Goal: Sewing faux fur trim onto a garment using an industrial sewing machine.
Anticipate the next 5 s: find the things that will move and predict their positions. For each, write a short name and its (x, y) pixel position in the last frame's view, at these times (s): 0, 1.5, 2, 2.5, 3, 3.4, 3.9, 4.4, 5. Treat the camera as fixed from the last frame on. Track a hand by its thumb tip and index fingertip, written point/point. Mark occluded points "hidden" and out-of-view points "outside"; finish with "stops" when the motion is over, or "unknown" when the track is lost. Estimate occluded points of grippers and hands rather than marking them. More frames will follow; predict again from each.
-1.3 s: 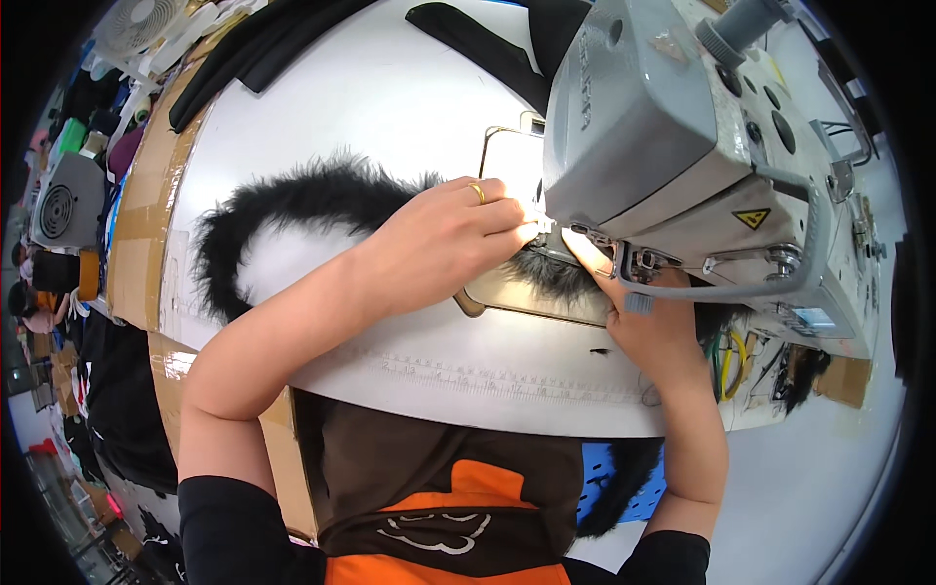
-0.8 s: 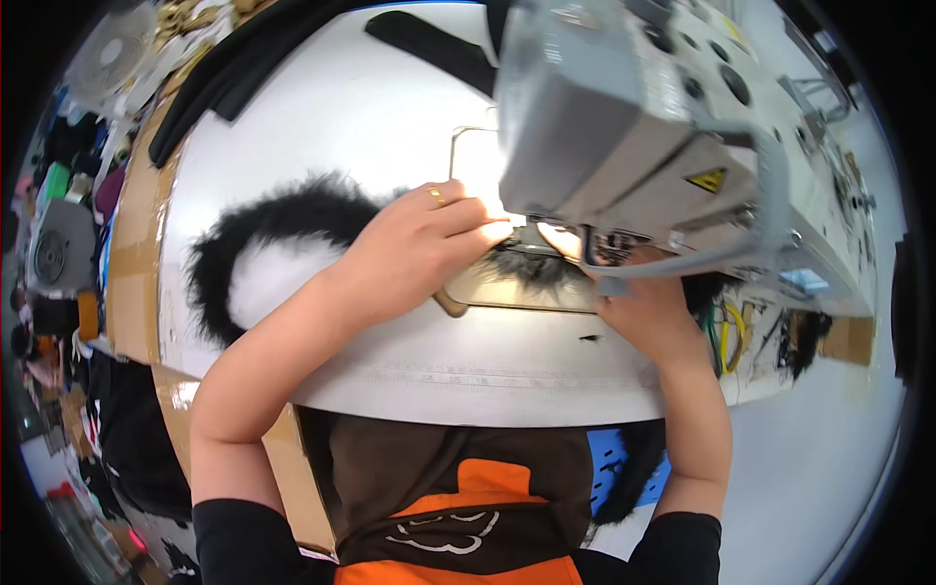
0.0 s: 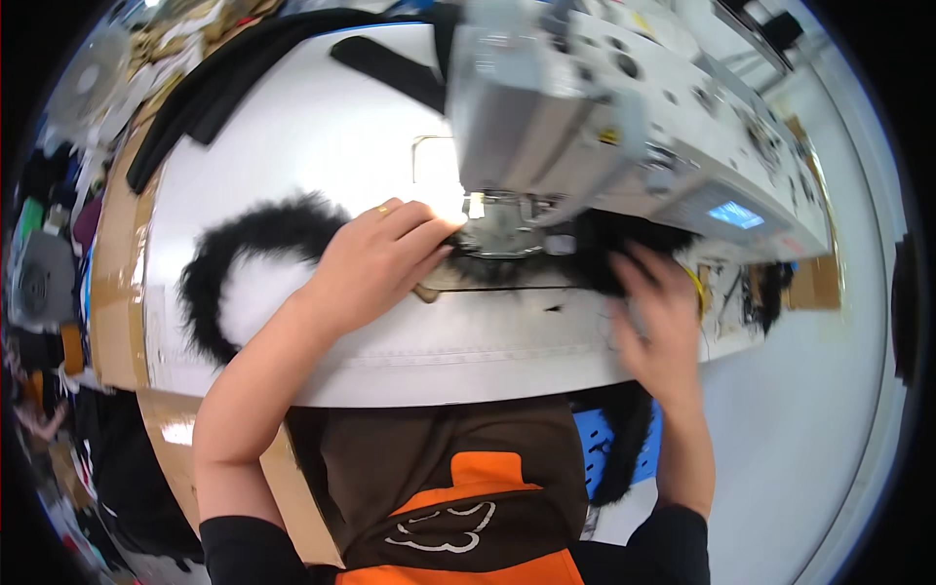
green and yellow scissors: (698, 291) (496, 343) (494, 338) (492, 323) (645, 386) (669, 293) (678, 297) stops
black garment with fur trim: (439, 44) (637, 245) stops
short black fur strip: (249, 234) (232, 238) (234, 239) (239, 230) (201, 306) (367, 453) (709, 377) (755, 276) (752, 296)
left hand: (439, 251)/(447, 234) (425, 244)/(424, 240) (432, 246)/(431, 238) (415, 238)/(413, 231) (333, 262)/(332, 252) (580, 383)/(604, 375) (663, 423)/(669, 389) (655, 443)/(660, 420) (420, 279)/(443, 260)
right hand: (629, 304)/(623, 260) (493, 343)/(480, 329) (486, 336)/(477, 325) (470, 339)/(464, 321) (632, 398)/(645, 360) (661, 314)/(677, 275) (757, 339)/(749, 325) (826, 192)/(820, 187) (661, 338)/(654, 323)

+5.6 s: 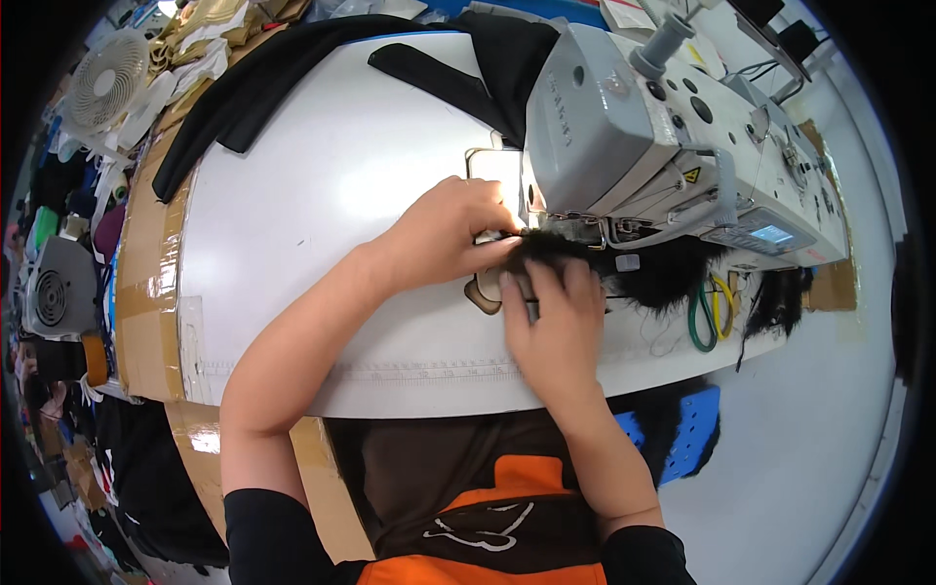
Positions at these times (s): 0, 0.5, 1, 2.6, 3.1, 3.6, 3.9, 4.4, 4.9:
black garment with fur trim: (509, 61) (509, 64) (511, 63) (499, 53) (499, 57) (499, 67) (495, 69) stops
left hand: (506, 245)/(511, 236) (516, 237)/(498, 239) (507, 238)/(505, 228) (498, 251)/(510, 243) (492, 266)/(508, 250) (503, 277)/(512, 257) (494, 281)/(511, 258) (493, 271)/(512, 248) (494, 264)/(517, 239)
right hand: (511, 287)/(531, 261) (517, 260)/(536, 254) (539, 255)/(545, 244) (558, 264)/(543, 244) (548, 276)/(543, 250) (567, 295)/(543, 260) (555, 297)/(536, 266) (560, 280)/(539, 246) (563, 278)/(540, 245)

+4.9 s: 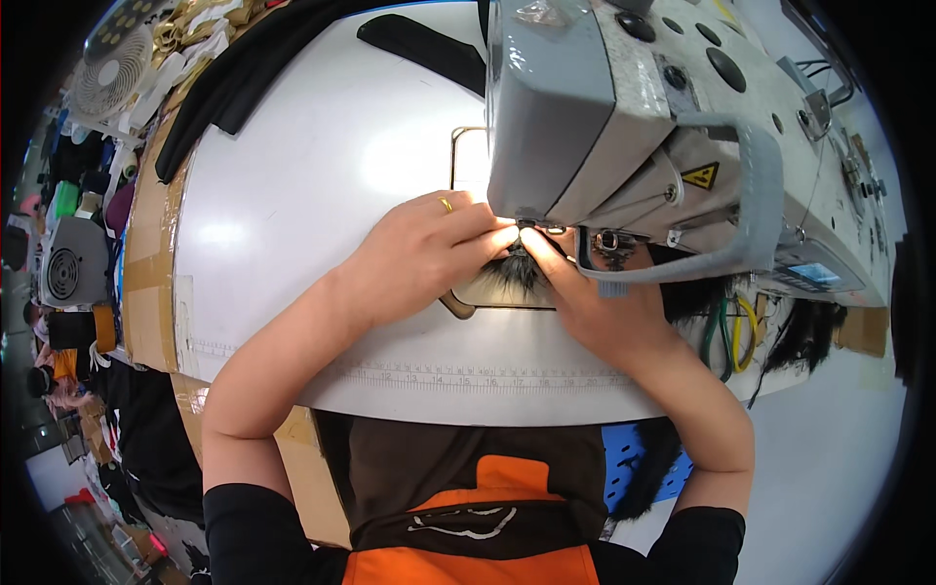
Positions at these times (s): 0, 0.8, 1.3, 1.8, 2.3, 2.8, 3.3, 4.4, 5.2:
black garment with fur trim: (475, 32) (397, 22) (440, 37) (486, 18) (486, 20) (489, 31) (484, 34) (344, 66) (331, 110)
left hand: (477, 260)/(505, 234) (479, 257)/(498, 238) (487, 255)/(501, 239) (477, 252)/(496, 240) (482, 245)/(493, 233) (487, 252)/(494, 232) (477, 248)/(494, 228) (234, 146)/(239, 142) (378, 252)/(398, 231)
right hand: (564, 278)/(538, 240) (562, 267)/(535, 239) (569, 269)/(539, 236) (568, 270)/(543, 237) (571, 254)/(544, 221) (565, 258)/(549, 227) (549, 280)/(531, 252) (719, 391)/(725, 363) (489, 290)/(474, 244)

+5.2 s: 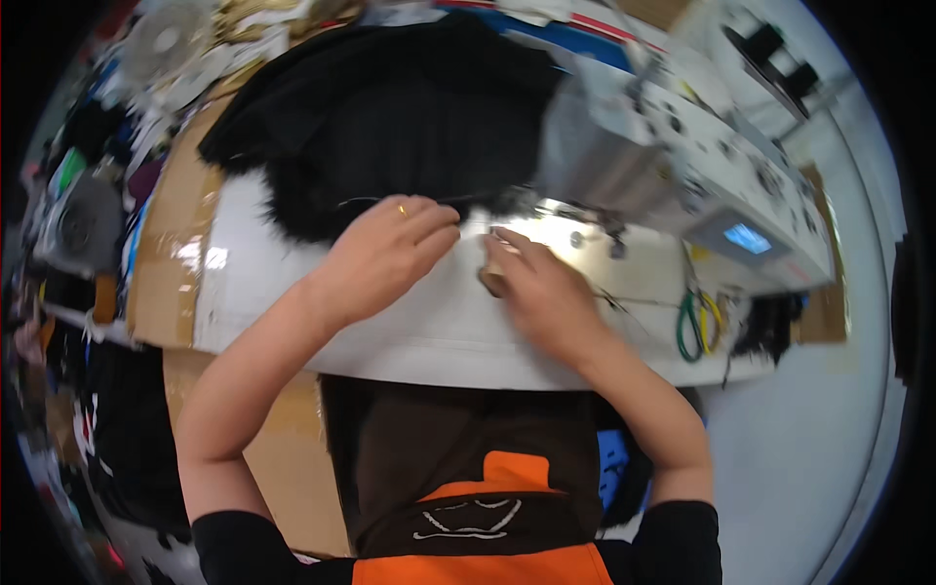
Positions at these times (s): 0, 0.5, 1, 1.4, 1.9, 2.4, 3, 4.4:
green and yellow scissors: (696, 310) (694, 317) (672, 343) (571, 340) (572, 341) (637, 316) (646, 296) (646, 296)
left hand: (420, 244)/(440, 228) (454, 223)/(448, 216) (460, 248)/(454, 243) (454, 255)/(444, 255) (440, 271)/(425, 270) (334, 428)/(333, 439) (400, 485)/(395, 494) (334, 386)/(330, 360)
right hand: (505, 285)/(495, 247) (689, 331)/(708, 292) (677, 356)/(688, 308) (564, 330)/(551, 320) (565, 351)/(560, 325) (635, 326)/(645, 290) (348, 378)/(313, 360) (507, 294)/(506, 281)

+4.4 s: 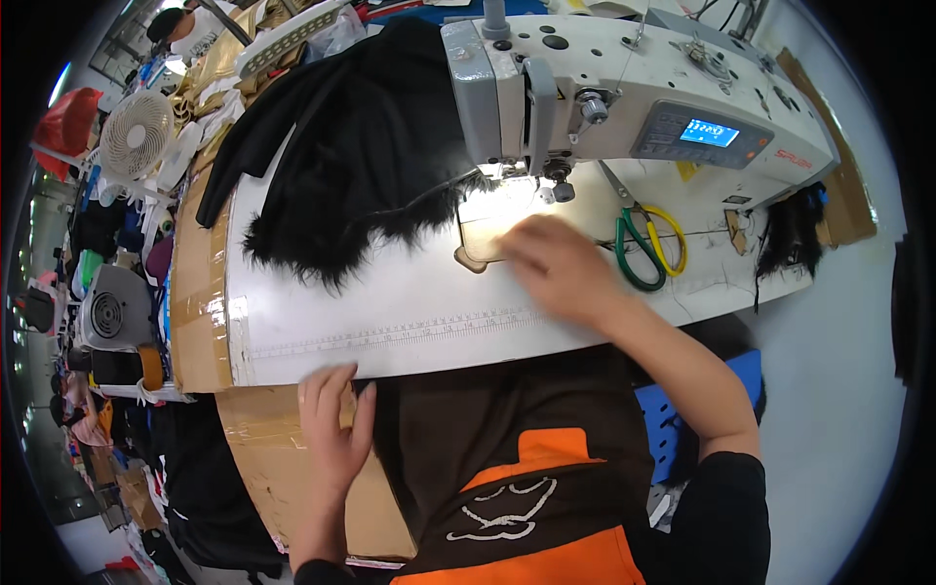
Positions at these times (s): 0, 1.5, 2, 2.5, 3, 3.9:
black garment with fur trim: (366, 146) (366, 127) (340, 192) (298, 193) (320, 199) (343, 224)
left hand: (364, 386)/(353, 363) (371, 190)/(357, 164) (235, 255)/(233, 238) (356, 245)/(355, 211) (400, 247)/(385, 249) (467, 248)/(483, 202)
right hand: (505, 267)/(502, 254) (523, 242)/(519, 227) (513, 273)/(492, 247) (417, 247)/(394, 196) (475, 273)/(474, 293) (543, 317)/(516, 272)

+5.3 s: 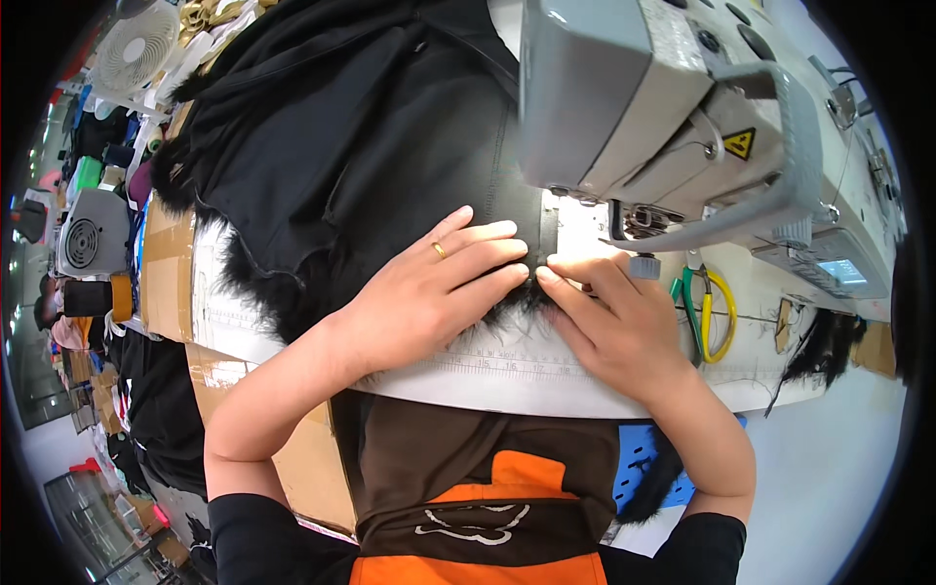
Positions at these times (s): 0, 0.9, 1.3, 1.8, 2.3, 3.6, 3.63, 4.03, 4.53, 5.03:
black garment with fur trim: (373, 154) (323, 175) (337, 176) stops
long black fur strip: (658, 471) (658, 471) (676, 433) (667, 457) (673, 468) (286, 424) (285, 427) (330, 422) (401, 417) (434, 390)
left hand: (491, 298)/(516, 268) (426, 329)/(454, 306) (471, 408)/(500, 404) (485, 416)/(511, 414) (536, 463)/(561, 465) (147, 369)/(149, 371) (124, 369)/(126, 373) (300, 417)/(289, 370) (333, 411)/(328, 400) (239, 361)/(232, 358)
right hand: (558, 312)/(550, 277) (572, 453)/(582, 444) (667, 444)/(680, 438) (698, 457)/(699, 457) (695, 466)/(709, 464) (592, 466)/(602, 469) (593, 460)/(600, 463) (427, 469)/(417, 452) (554, 454)/(544, 438) (606, 438)/(596, 423)

